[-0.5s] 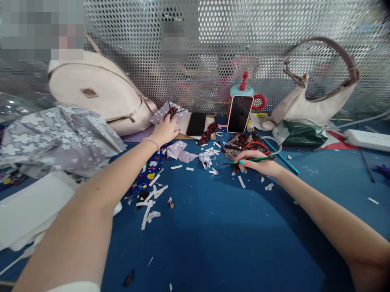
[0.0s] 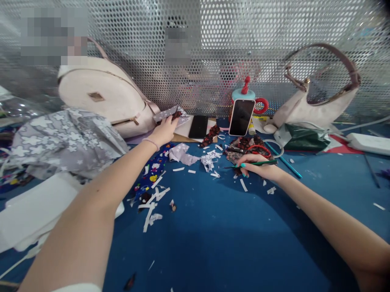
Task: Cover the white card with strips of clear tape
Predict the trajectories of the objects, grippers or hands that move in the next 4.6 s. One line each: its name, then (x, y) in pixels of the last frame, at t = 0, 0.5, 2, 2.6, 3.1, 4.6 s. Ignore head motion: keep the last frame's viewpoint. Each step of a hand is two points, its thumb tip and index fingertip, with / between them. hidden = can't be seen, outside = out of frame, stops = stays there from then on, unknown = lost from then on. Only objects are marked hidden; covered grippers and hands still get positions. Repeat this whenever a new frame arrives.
fabric-covered card with white back: (172, 116) (167, 108) (160, 117) stops
green pencil: (252, 165) (252, 165) (253, 163) (252, 164) (253, 164) (253, 175)
large white card: (185, 127) (185, 127) (185, 127) (188, 124) (189, 122) (167, 134)
flat black phone: (199, 127) (199, 127) (206, 126) (216, 132) stops
left hand: (173, 133)/(178, 119) (161, 106)/(157, 104) (206, 136)/(204, 130) unknown
right hand: (241, 165)/(238, 168) (240, 165)/(238, 168) (241, 163)/(238, 169) (240, 164)/(238, 170) (240, 164)/(238, 170) (254, 167)/(243, 160)

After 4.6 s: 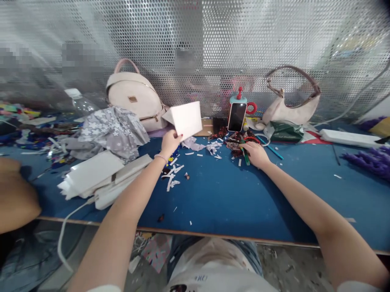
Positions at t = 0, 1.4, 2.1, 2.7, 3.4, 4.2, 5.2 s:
green pencil: (245, 156) (259, 153) (272, 158) stops
large white card: (186, 121) (228, 172) (231, 197) (231, 197) (231, 186) (231, 187) (224, 188)
roll of tape: (261, 140) (261, 140) (261, 140) (265, 143) (263, 133) (234, 161) (235, 159)
left hand: (181, 133)/(177, 129) (208, 179)/(210, 167) (208, 193)/(216, 187) (201, 214)/(215, 190) (209, 209)/(216, 187) (215, 218)/(223, 196) (207, 187)/(209, 182)
right hand: (246, 152)/(238, 148) (259, 148)/(253, 149) (268, 151)/(263, 147) (270, 145)/(269, 143) (271, 136)/(271, 135) (232, 162)/(231, 162) (233, 164)/(230, 160)

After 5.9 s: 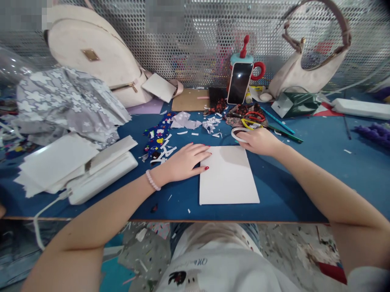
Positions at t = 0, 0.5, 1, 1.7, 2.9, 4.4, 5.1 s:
roll of tape: (242, 135) (224, 148) (219, 155) (240, 121) (214, 149) (219, 136) (222, 134)
left hand: (207, 168)/(211, 156) (212, 164)/(217, 160) (217, 163)/(218, 167) (179, 126)/(179, 129) (216, 151)/(221, 139) (206, 148)/(212, 140) (205, 141)/(208, 139)
right hand: (240, 141)/(238, 138) (223, 159)/(216, 149) (221, 168)/(207, 154) (244, 126)/(237, 109) (211, 157)/(199, 130) (218, 147)/(212, 125) (218, 147)/(216, 123)

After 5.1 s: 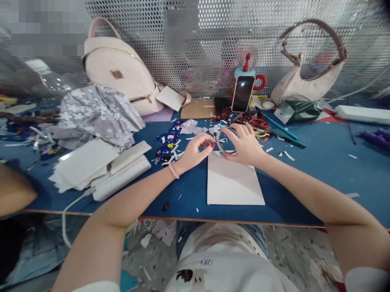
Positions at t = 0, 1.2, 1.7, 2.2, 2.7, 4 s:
roll of tape: (227, 140) (245, 152) (258, 164) (259, 163) (251, 157) (273, 171)
left hand: (212, 145)/(215, 144) (215, 150)/(218, 152) (216, 156)/(218, 159) (216, 156)/(213, 157) (209, 153)/(210, 152) (213, 162)/(215, 161)
right hand: (223, 151)/(222, 129) (234, 155)/(240, 147) (244, 164)/(252, 157) (253, 168)/(264, 160) (236, 158)/(237, 158) (256, 163)/(254, 164)

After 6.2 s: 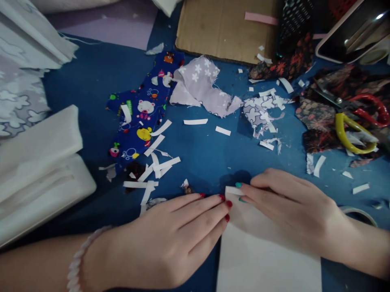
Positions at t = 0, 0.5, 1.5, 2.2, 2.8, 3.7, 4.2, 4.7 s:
roll of tape: (353, 234) (353, 234) (353, 234) (353, 234) (375, 264) (346, 241) (347, 237) (352, 243)
left hand: (207, 239)/(230, 227) (207, 240)/(225, 223) (210, 225)/(225, 212) (206, 227)/(223, 213) (213, 218)/(230, 206) (243, 248)/(240, 193) (234, 226)/(234, 191) (240, 236)/(236, 183)

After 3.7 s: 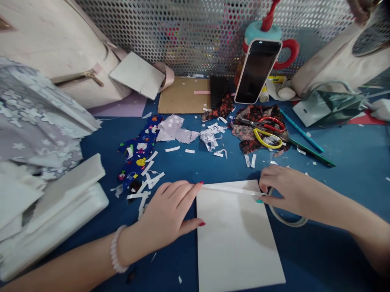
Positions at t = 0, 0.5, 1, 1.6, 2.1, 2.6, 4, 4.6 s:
roll of tape: (288, 208) (288, 204) (291, 208) (302, 213) (300, 211) (298, 208) stops
left hand: (204, 216)/(201, 185) (201, 207)/(200, 186) (209, 218)/(201, 181) stops
right hand: (259, 193)/(267, 195) (269, 185)/(270, 188) (262, 186)/(267, 191) (268, 192)/(285, 206) (266, 190)/(282, 203) (265, 190)/(281, 201) stops

